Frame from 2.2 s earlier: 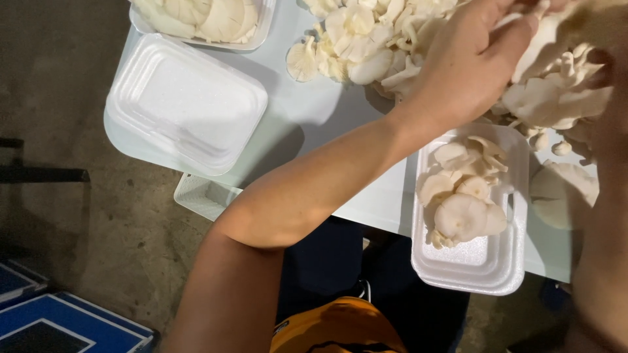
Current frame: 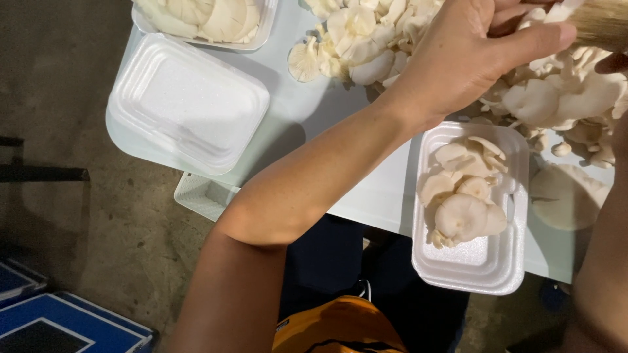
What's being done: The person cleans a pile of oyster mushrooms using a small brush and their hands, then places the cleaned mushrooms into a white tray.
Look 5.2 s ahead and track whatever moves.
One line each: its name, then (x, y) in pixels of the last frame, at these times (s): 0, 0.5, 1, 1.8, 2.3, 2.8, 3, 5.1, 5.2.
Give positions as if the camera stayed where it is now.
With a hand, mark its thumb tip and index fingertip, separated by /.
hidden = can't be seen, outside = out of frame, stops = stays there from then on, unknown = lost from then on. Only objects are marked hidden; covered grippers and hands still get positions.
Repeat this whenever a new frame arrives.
white oyster mushroom cluster: (546, 18) (527, 29) (531, 31) (535, 32) (536, 32) (535, 32) (537, 33) (527, 16) (541, 25)
left hand: (565, 37)/outside (533, 53)/(585, 1) (531, 56)/(573, 8) (530, 59)/(603, 4) (533, 59)/(606, 3) (533, 58)/(602, 2) (537, 57)/(603, 3) outside outside/(530, 6)

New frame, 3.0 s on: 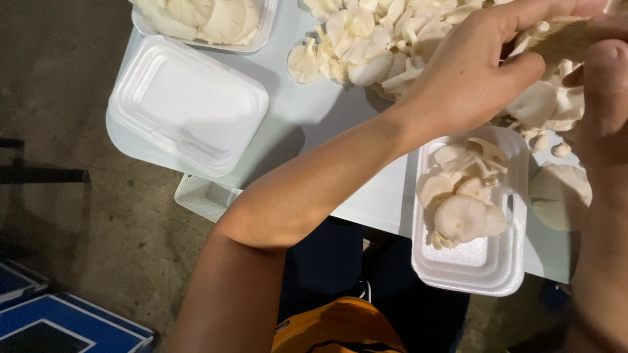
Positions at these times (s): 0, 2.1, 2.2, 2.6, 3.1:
small bristle brush: (568, 42) hidden hidden (568, 40) (544, 54)
white oyster mushroom cluster: (534, 34) (523, 18) (537, 27) (541, 27) (550, 21)
left hand: (534, 58)/(599, 4) outside outside/(526, 8) outside/(501, 52) outside/(500, 49)

